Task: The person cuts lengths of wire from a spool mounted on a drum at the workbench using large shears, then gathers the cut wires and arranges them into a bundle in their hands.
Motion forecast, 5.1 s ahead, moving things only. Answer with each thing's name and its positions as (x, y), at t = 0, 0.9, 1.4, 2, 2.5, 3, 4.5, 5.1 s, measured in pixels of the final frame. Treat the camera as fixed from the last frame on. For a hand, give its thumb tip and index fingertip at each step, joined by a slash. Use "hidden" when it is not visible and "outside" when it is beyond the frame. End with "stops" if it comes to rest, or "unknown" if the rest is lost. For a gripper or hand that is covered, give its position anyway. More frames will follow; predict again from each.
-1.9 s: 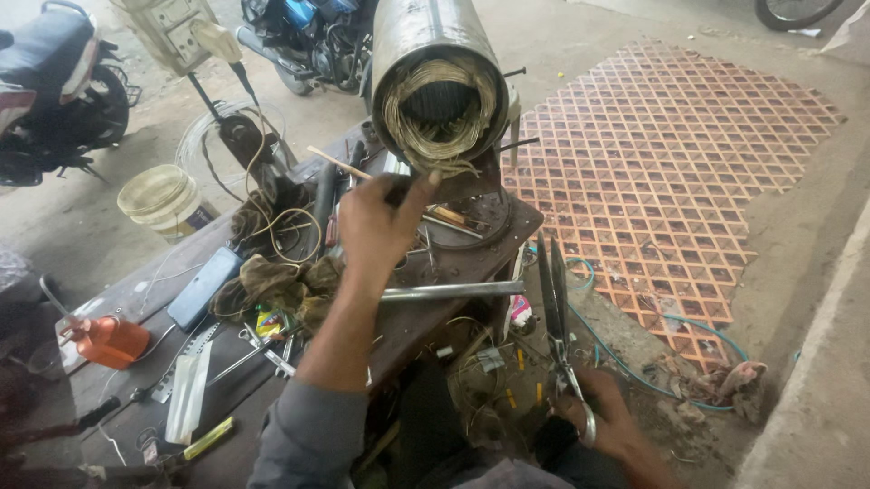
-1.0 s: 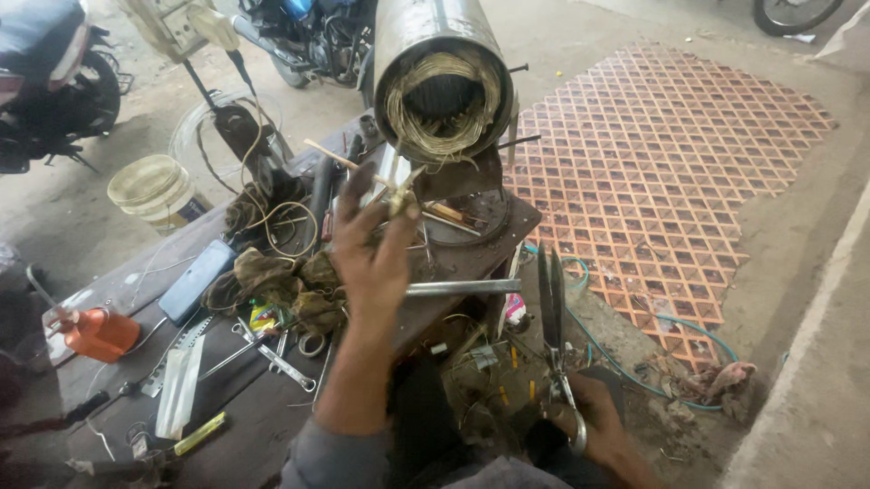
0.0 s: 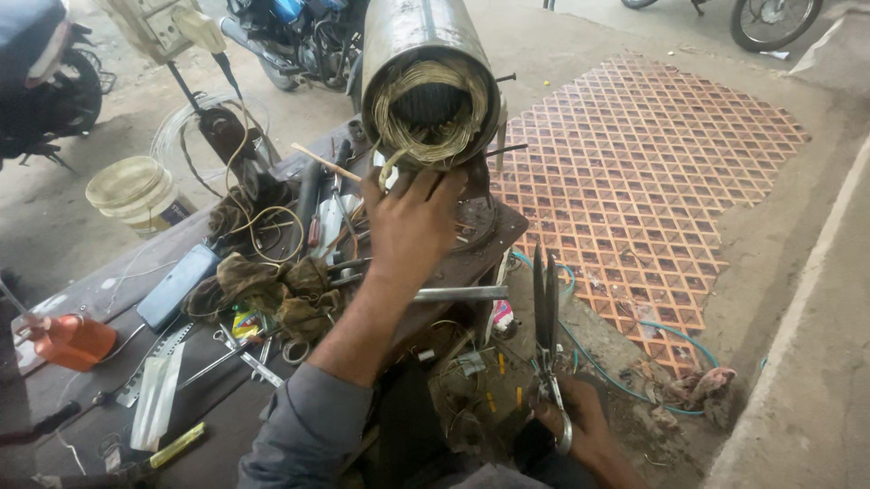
large metal shears: (546, 356) (551, 320) (535, 259) (500, 245) (511, 237) (579, 210) (610, 173) (602, 189)
metal drum with wire coils: (427, 79) (428, 80) (449, 78) (448, 66) (447, 69) (446, 73) (450, 65) (454, 60)
left hand: (445, 196)/(459, 174) (421, 87)/(414, 14) (443, 104)/(441, 22) (441, 104)/(449, 21) (442, 105)/(450, 20) (454, 101)/(454, 26) (476, 98)/(476, 20) (471, 90)/(479, 6)
right hand: (539, 408)/(536, 402) (546, 378)/(530, 363) (549, 314)/(537, 325) (524, 278)/(474, 311) (524, 283)/(504, 294) (605, 246)/(610, 298) (601, 227)/(660, 237) (582, 242)/(631, 251)

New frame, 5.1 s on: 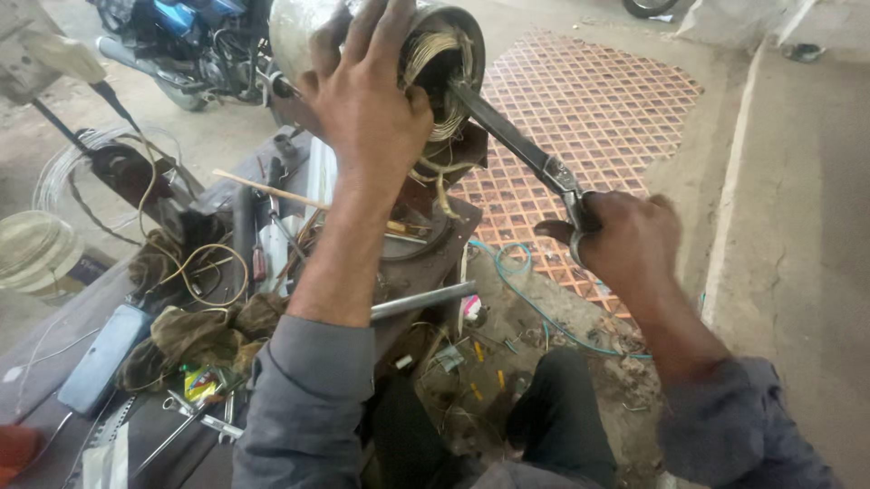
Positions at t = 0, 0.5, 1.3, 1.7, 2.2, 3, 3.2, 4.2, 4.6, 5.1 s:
large metal shears: (553, 171) (524, 168) (563, 187) (505, 159) (527, 239) (507, 190) (529, 167) (515, 267) (498, 300) (510, 296)
metal drum with wire coils: (381, 57) (379, 54) (375, 55) (374, 54) (372, 48) (374, 58) (375, 52) (329, 82) (327, 87) (326, 95)
left hand: (405, 88)/outside (402, 91)/outside (396, 97)/outside (404, 103)/outside (398, 109)/(383, 3) (389, 110)/(381, 1) (387, 110)/(382, 1) (374, 179)/(386, 127) (384, 150)/(387, 139) (456, 302)/(467, 283)
right hand: (543, 228)/(592, 228) (532, 226)/(540, 217) (555, 249)/(614, 239) (504, 223)/(559, 228) (552, 299)/(555, 275) (509, 264)/(527, 253) (520, 237)/(572, 224) (521, 329)/(522, 316) (508, 355)/(505, 343) (515, 350)/(513, 343)

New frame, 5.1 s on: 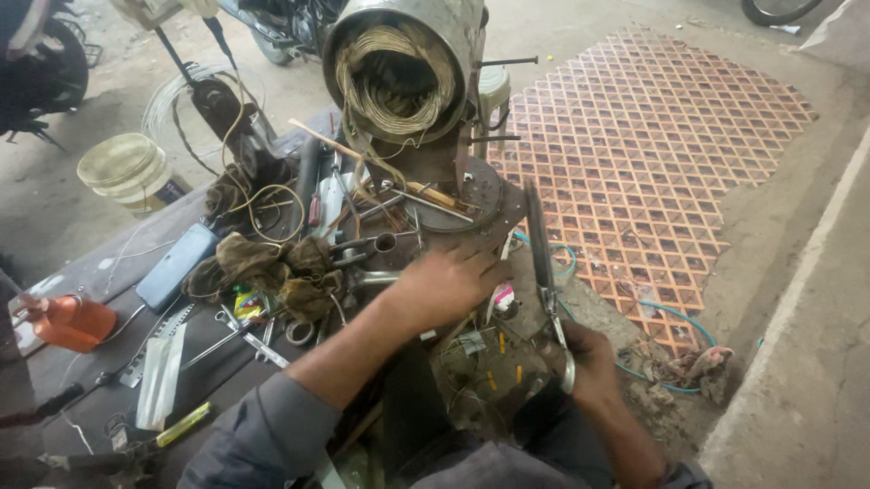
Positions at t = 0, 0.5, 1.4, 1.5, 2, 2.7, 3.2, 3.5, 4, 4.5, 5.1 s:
large metal shears: (548, 292) (555, 300) (516, 339) (511, 344) (483, 374) (533, 244) (503, 205) (516, 193) (535, 153) (531, 199) (542, 179)
metal drum with wire coils: (406, 57) (411, 55) (412, 51) (406, 61) (410, 55) (422, 53) (423, 50) (425, 54) (428, 49) stops
left hand: (492, 283)/(507, 267) (414, 141)/(352, 23) (425, 131)/(359, 27) (429, 135)/(362, 25) (449, 132)/(326, 35) (439, 133)/outside (380, 63)/outside (377, 66)/outside (382, 58)/outside (376, 65)/outside (375, 65)/outside
right hand: (541, 346)/(540, 339) (548, 355)/(550, 348) outside/(498, 480) outside/(487, 483) (537, 389)/(538, 360) (531, 308)/(530, 296) (483, 265)/(516, 256) (488, 252)/(532, 250) (543, 220)/(552, 208) (506, 265)/(550, 255) (510, 247)/(564, 239)

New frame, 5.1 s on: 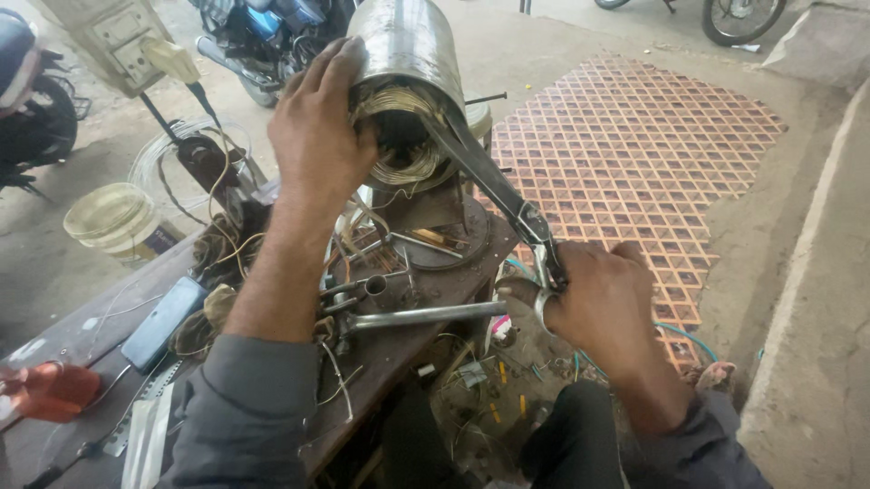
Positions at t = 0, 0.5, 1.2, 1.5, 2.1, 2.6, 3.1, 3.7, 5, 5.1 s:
large metal shears: (527, 220) (527, 202) (566, 327) (598, 343) (561, 374) (594, 355) (640, 260) (556, 212) (545, 198) (546, 190)
left hand: (355, 120)/(354, 45) (359, 118)/(354, 44) (393, 131)/(298, 73) (451, 137)/(404, 118) (465, 297)/(472, 282) (388, 153)/(297, 104) (361, 124)/(369, 46) (372, 142)/(342, 50) (365, 72)/(372, 54) (357, 69)/(368, 55)
right hand: (502, 291)/(556, 279) (545, 277)/(560, 269) (568, 379)/(575, 363) (597, 398)/(603, 396) (565, 425)/(570, 405) (577, 389)/(586, 374) (621, 325)/(669, 298) (549, 275)/(601, 262) (544, 258)/(591, 243) (533, 249)/(583, 230)

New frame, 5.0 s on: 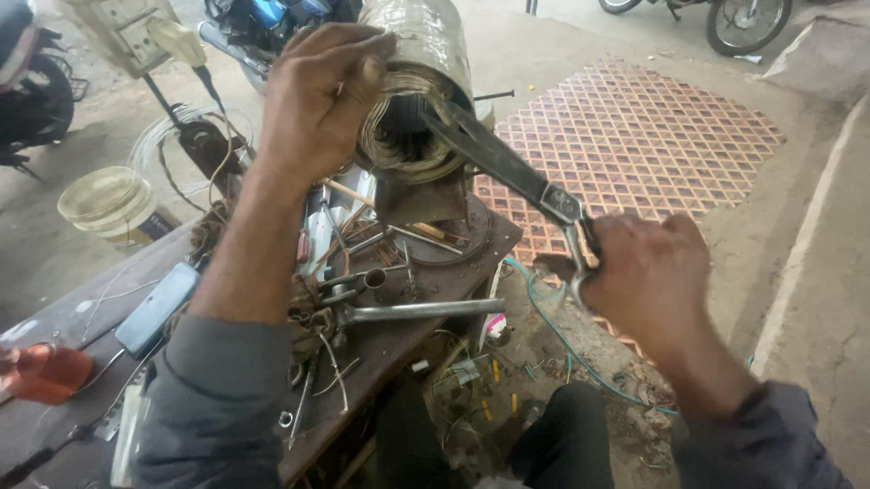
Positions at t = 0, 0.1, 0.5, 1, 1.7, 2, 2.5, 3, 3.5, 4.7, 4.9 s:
large metal shears: (552, 198) (553, 190) (552, 181) (555, 188) (565, 163) (581, 170) (586, 164) (540, 190) (564, 189) (574, 250) (559, 273)
metal drum with wire coils: (413, 88) (410, 87) (410, 86) (414, 81) (415, 84) (423, 84) (425, 82) (430, 82) (427, 79) (407, 80) (411, 72)
left hand: (379, 63)/(386, 44) (371, 59)/(382, 46) (370, 54)/(384, 49) (378, 71)/(383, 41) (399, 106)/(389, 44) (409, 90)/(405, 39) (421, 72)/(409, 41) (437, 63)/(426, 37) (439, 61)/(425, 36) (466, 166)/(445, 141) (463, 121)/(439, 105)
right hand: (548, 258)/(595, 245) (537, 249)/(588, 232) (544, 240)/(589, 230) (560, 235)/(604, 248) (580, 231)/(592, 212) (565, 240)/(629, 226) (614, 239)/(623, 218) (540, 246)/(551, 237) (569, 260)/(595, 242) (555, 302)/(556, 299) (544, 327)/(545, 321)

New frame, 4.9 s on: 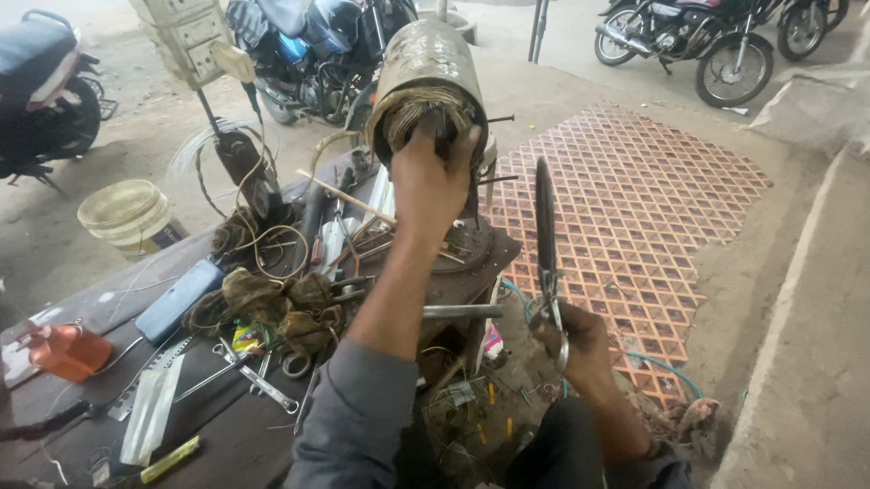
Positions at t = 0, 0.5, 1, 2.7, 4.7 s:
large metal shears: (549, 278) (531, 301) (535, 307) (451, 268) (416, 258)
left hand: (468, 136)/(449, 123) (440, 128)/(437, 118) (473, 126)/(458, 99) (486, 159)/(482, 153) (281, 253)/(276, 233)
right hand: (535, 326)/(536, 322) (525, 345)/(527, 349) (526, 352)/(527, 353) (460, 300)/(476, 289) unknown

